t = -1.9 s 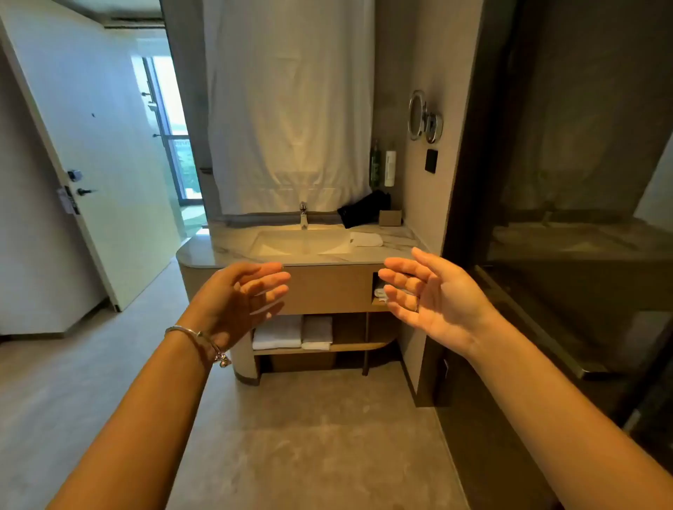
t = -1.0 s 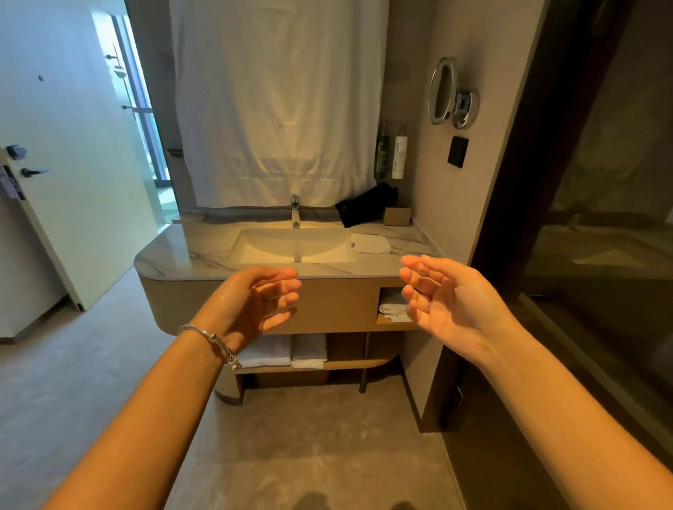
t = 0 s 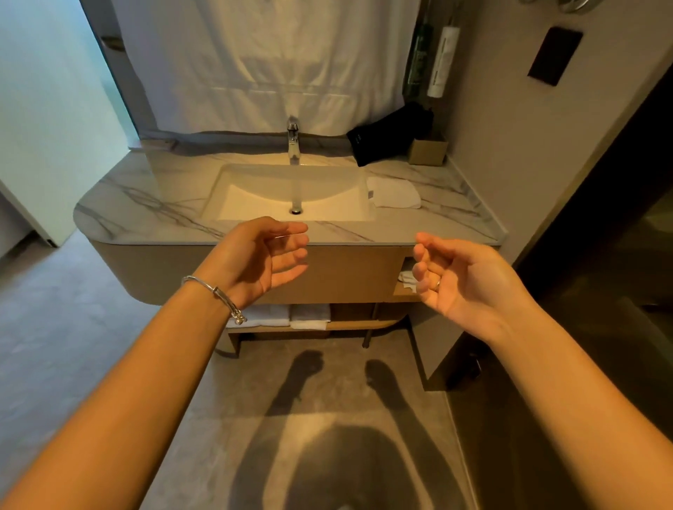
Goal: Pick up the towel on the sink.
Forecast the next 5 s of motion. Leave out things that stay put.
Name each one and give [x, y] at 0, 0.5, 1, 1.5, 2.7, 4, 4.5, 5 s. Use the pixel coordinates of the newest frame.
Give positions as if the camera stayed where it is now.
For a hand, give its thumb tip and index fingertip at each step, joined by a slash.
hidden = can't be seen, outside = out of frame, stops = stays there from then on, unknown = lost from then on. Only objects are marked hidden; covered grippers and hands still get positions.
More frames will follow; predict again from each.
small white towel: [393, 192] [393, 192] [393, 192] [393, 192] [393, 192] [389, 192] [390, 202] [377, 177]
left hand: [290, 225]/[310, 226] [294, 191]/[311, 191] [292, 163]/[308, 162] [321, 151]/[334, 155] [314, 134]/[324, 132] [365, 181]/[394, 169] [394, 177]/[402, 174] [373, 159]/[374, 159]
right hand: [424, 242]/[411, 237] [394, 200]/[387, 193] [378, 169]/[371, 164] [392, 149]/[386, 145] [386, 120]/[383, 117] [382, 185]/[412, 189] [404, 191]/[408, 189] [385, 167]/[383, 161]

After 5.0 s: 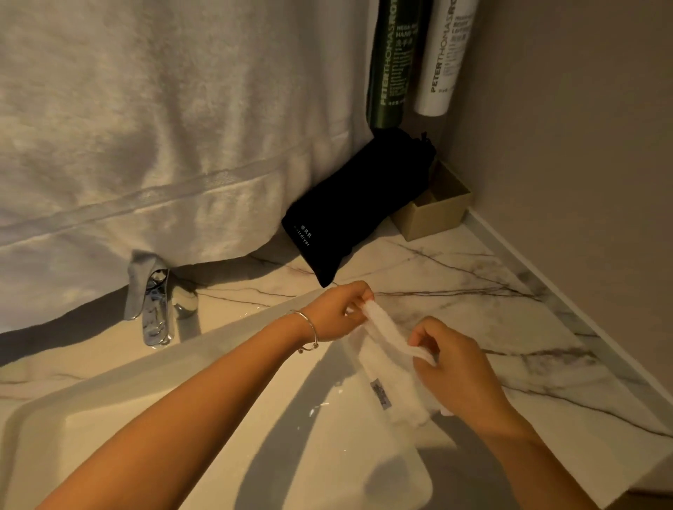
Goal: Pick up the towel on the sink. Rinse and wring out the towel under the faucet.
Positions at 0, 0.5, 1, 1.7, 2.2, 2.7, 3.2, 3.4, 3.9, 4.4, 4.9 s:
small white towel: [395, 363] [253, 412] [98, 509] outside [210, 494] [201, 435] [208, 414] [213, 404] [194, 428] [170, 451] [192, 402]
left hand: [368, 313]/[370, 310] [207, 360]/[225, 350] [69, 426]/[71, 453] outside/[146, 467] outside/[183, 454] [169, 439]/[159, 386] [171, 404]/[186, 358] [173, 407]/[185, 364] [160, 414]/[153, 372] [159, 390]/[144, 368] [171, 410]/[174, 379]
right hand: [415, 354]/[412, 354] [284, 371]/[263, 367] outside/[114, 449] [185, 486]/[176, 478] outside/[213, 508] [160, 424]/[171, 467] [214, 477]/[213, 448] [237, 460]/[223, 429] [180, 377]/[177, 435] outside [225, 438]/[214, 408]

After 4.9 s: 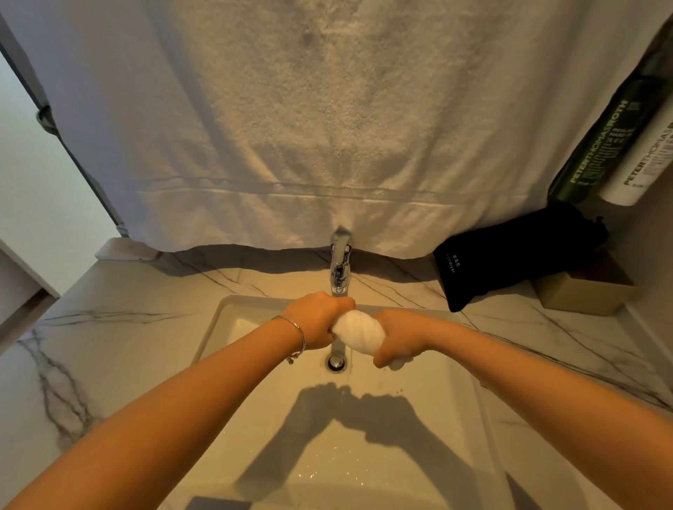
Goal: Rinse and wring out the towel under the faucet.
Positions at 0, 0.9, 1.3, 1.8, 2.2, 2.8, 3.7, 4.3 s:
small white towel: [360, 331] [366, 328] [371, 330] [374, 328] [388, 333] [369, 317] [377, 320] [376, 315]
left hand: [341, 331]/[347, 314] [369, 356]/[359, 354] [384, 359]/[373, 365] [353, 322]/[356, 299] [368, 313]/[374, 285] [369, 336]/[359, 319] [393, 350]/[381, 348] [387, 348]/[377, 342]
right hand: [376, 364]/[369, 345] [376, 327]/[368, 303] [381, 330]/[376, 306] [362, 330]/[385, 327] [381, 344]/[351, 353] [382, 323]/[381, 305] [385, 317]/[377, 293] [384, 316]/[381, 293]

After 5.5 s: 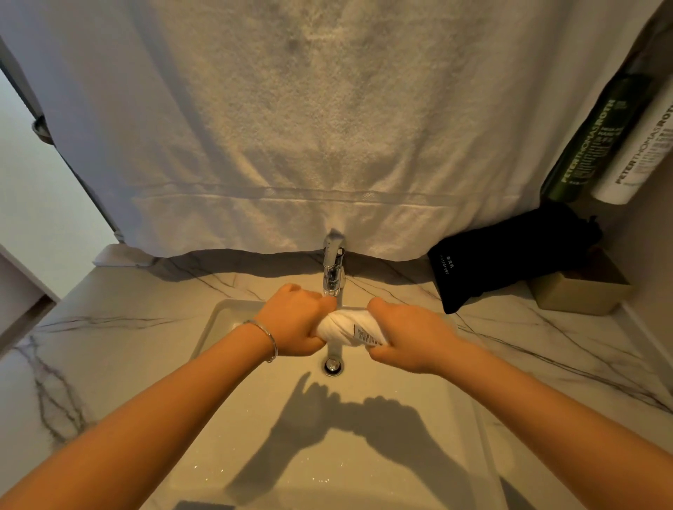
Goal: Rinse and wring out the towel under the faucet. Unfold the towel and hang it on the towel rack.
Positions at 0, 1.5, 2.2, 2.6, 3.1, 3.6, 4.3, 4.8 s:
small white towel: [351, 327] [376, 300] [378, 316] [360, 309] [347, 327] [339, 309] [339, 299] [356, 273]
left hand: [332, 330]/[332, 312] [358, 291]/[331, 272] [365, 290]/[364, 289] [286, 249]/[295, 246] [301, 239]/[311, 243] [359, 205]/[364, 214] [245, 185]/[259, 190] [236, 159]/[244, 162]
right hand: [366, 345]/[370, 317] [382, 286]/[390, 300] [391, 298]/[387, 290] [433, 325]/[439, 321] [397, 343]/[407, 350] [352, 308]/[349, 286] [427, 312]/[434, 314] [473, 196]/[465, 199]

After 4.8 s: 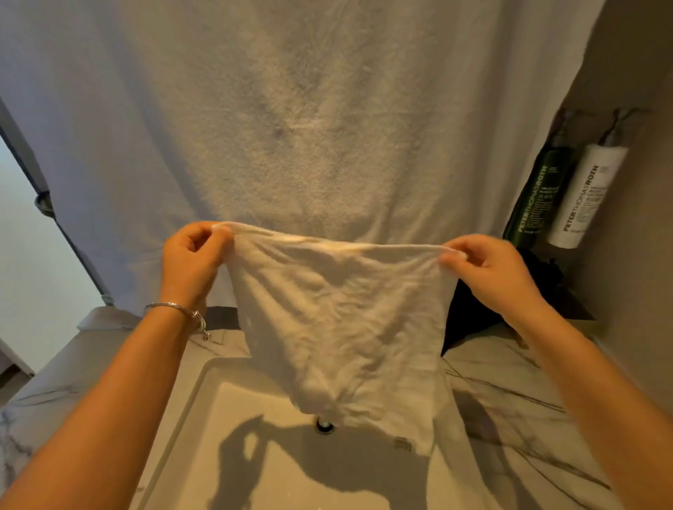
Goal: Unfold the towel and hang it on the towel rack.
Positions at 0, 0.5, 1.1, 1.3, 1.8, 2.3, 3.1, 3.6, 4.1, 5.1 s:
small white towel: [342, 326] [351, 332] [362, 312] [392, 327] [534, 390] hidden hidden hidden hidden hidden
left hand: [231, 230]/[238, 232] [244, 240]/[249, 245] [250, 240]/[256, 241] [273, 237]/[281, 240] [396, 249]/[403, 251] outside unknown
right hand: [438, 252]/[432, 254] [447, 262]/[441, 263] [486, 266]/[483, 265] [528, 265]/[526, 265] outside unknown

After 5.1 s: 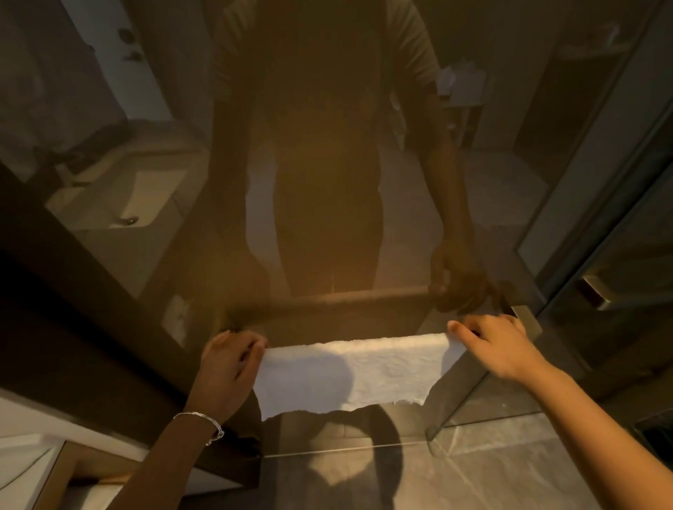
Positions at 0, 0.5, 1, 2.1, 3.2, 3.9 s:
left hand: [261, 342]/[268, 348] [263, 381]/[265, 372] [254, 380]/[263, 370] [277, 393]/[277, 385] [271, 392]/[273, 380] [280, 406]/[279, 400]
right hand: [452, 319]/[458, 343] [467, 367]/[460, 363] [449, 344]/[449, 333] [434, 377]/[423, 385] [442, 383]/[438, 387] [441, 387]/[442, 404]

